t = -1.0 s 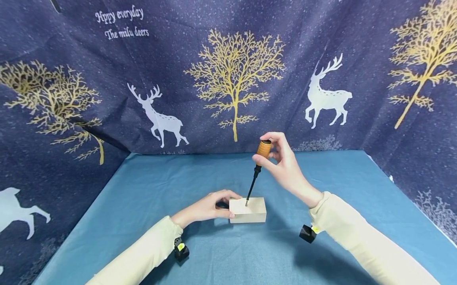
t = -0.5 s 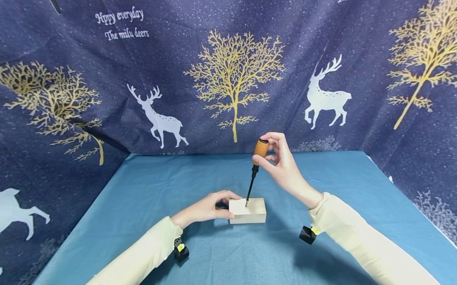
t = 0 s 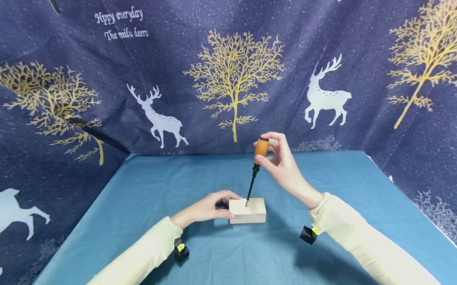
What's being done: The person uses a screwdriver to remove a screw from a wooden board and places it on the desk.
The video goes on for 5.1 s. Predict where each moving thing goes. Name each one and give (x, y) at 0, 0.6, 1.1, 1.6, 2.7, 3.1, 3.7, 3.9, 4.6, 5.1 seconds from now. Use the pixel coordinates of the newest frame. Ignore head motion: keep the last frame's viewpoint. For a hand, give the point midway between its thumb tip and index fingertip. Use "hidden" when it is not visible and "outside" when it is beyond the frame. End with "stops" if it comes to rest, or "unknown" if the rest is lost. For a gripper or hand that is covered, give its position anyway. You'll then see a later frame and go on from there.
orange-handled screwdriver: (256, 167) (261, 168) (260, 168) (263, 168) (275, 169) (289, 176) (297, 186) (299, 189) (300, 204) (297, 208)
left hand: (237, 209) (237, 209) (237, 209) (237, 209) (237, 209) (237, 209) (238, 209) (238, 209) (239, 209) (243, 201)
right hand: (260, 146) (264, 146) (263, 146) (270, 147) (290, 155) (307, 169) (316, 185) (315, 188) (306, 209) (303, 216)

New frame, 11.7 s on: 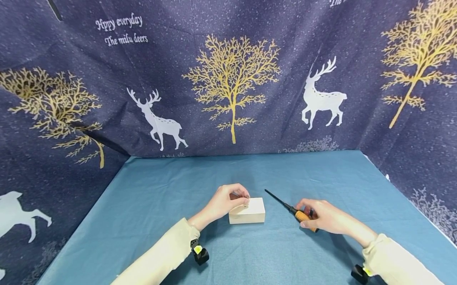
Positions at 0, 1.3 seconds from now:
left hand: (249, 200) (219, 198)

